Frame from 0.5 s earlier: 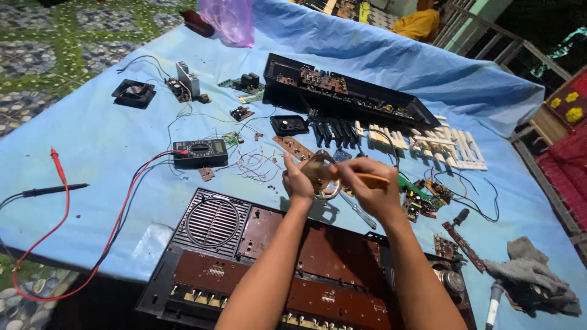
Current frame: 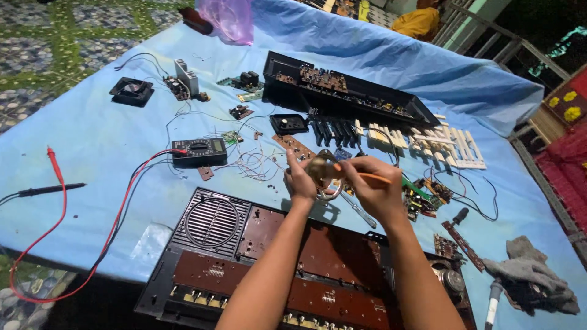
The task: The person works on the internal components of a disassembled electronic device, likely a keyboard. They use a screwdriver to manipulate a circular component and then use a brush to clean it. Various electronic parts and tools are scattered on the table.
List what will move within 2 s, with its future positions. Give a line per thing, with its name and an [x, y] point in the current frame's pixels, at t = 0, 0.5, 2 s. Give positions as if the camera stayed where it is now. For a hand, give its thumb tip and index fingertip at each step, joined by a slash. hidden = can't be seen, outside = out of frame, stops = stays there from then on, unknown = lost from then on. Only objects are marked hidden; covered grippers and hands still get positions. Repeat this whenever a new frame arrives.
orange-handled paintbrush: [349, 173] [357, 186] [373, 170]
right hand: [343, 163]/[341, 168] [345, 179]/[345, 182] [368, 161]/[363, 168]

